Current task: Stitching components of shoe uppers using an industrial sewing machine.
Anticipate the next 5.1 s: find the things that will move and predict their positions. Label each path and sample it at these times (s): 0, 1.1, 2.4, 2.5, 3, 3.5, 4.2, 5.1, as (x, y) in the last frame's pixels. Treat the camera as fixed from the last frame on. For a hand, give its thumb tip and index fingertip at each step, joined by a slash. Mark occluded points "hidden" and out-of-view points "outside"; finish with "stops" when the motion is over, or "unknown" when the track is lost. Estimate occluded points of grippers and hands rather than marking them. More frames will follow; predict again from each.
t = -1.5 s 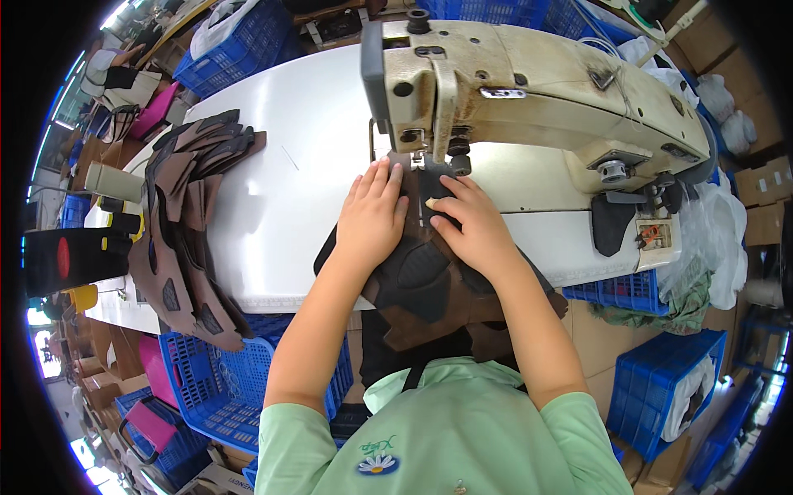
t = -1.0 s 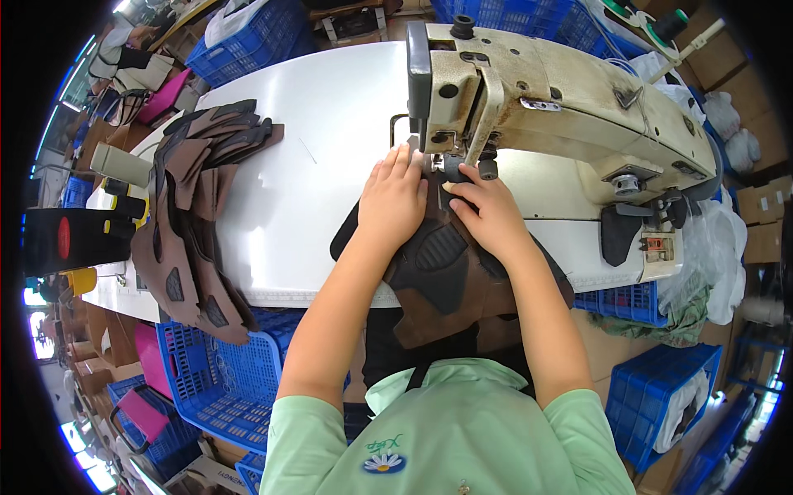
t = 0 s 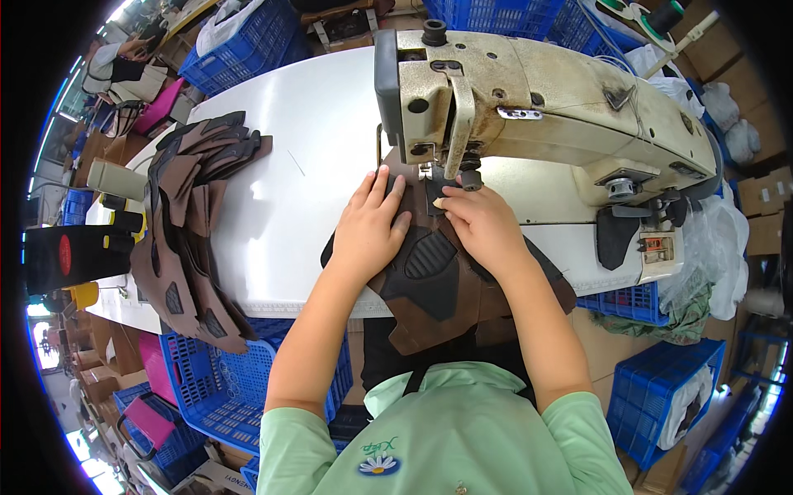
brown and black shoe upper: (440, 265) (441, 265) (447, 249) (446, 246) (449, 248) (441, 246) (440, 250) (439, 242)
right hand: (451, 213)/(443, 204) (447, 220)/(441, 207) (452, 196)/(447, 184) (450, 198)/(448, 184) (453, 202)/(452, 195) (448, 192)/(450, 191) (439, 211)/(446, 201) (437, 208)/(445, 194)

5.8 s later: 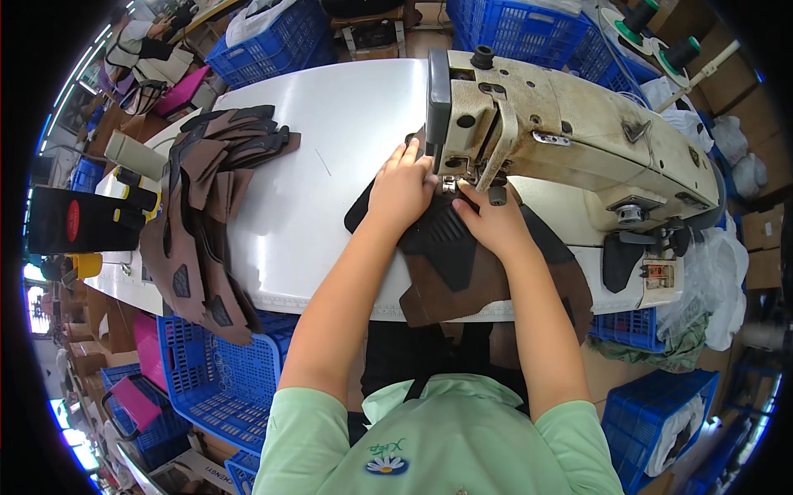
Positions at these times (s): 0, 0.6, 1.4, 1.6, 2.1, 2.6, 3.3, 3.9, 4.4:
brown and black shoe upper: (454, 243) (452, 239) (456, 235) (458, 237) (435, 237) (417, 244) (399, 232) (392, 230) (392, 224)
left hand: (432, 181)/(429, 164) (430, 180)/(429, 165) (430, 177)/(425, 149) (418, 185)/(414, 168) (395, 203)/(378, 172) (442, 220)/(437, 196) (457, 244)/(451, 206) (450, 243)/(451, 217) (431, 257)/(431, 248)

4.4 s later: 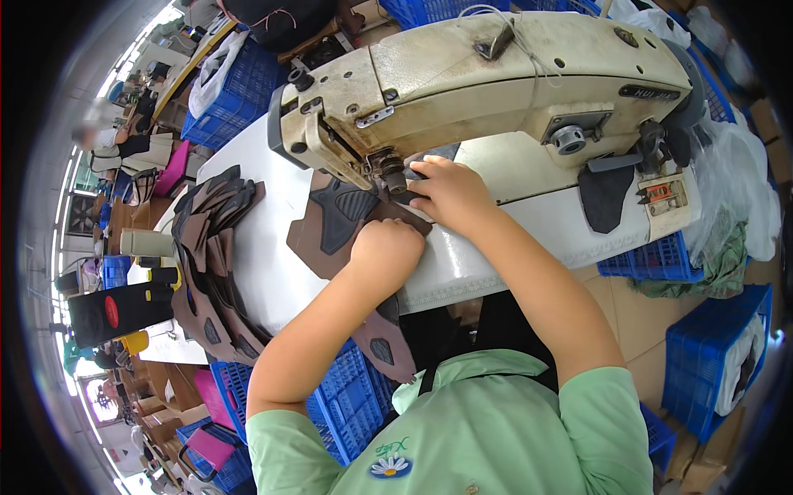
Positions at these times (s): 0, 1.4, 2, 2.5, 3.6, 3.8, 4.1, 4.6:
brown and black shoe upper: (356, 233) (365, 239) (369, 240) (372, 235) (370, 231) (372, 231) (373, 229) (380, 225)
left hand: (401, 250)/(399, 242) (421, 246)/(419, 226) (430, 242)/(426, 225) (431, 233)/(427, 228) (426, 218)/(422, 216) (429, 219)/(425, 216) (430, 220)/(425, 214) (440, 222)/(436, 216)
right hand: (416, 206)/(413, 189) (424, 200)/(425, 181) (432, 197)/(423, 180) (432, 188)/(430, 175) (424, 181)/(423, 165) (428, 181)/(432, 169) (429, 179)/(433, 170) (434, 178)/(443, 170)

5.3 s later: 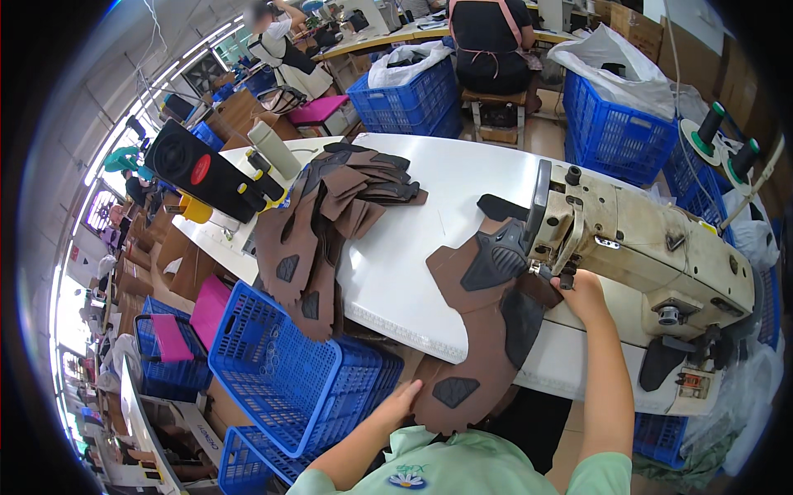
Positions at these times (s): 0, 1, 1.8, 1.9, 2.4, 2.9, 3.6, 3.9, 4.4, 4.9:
brown and black shoe upper: (498, 297) (459, 244) (474, 257) (471, 255) (461, 256) (461, 257) (462, 254) (464, 252) (463, 251) (466, 245)
left hand: (418, 381)/(422, 380) (367, 180)/(358, 170) (509, 310)/(518, 288) (507, 304)/(516, 281) (509, 295)/(518, 276) (498, 295)/(522, 281) (496, 290)/(521, 277) stops
right hand: (553, 282)/(564, 281) (524, 295)/(538, 282) (526, 303)/(539, 295) (526, 303)/(537, 296) (538, 299)/(538, 290) (547, 305)/(538, 289) stops

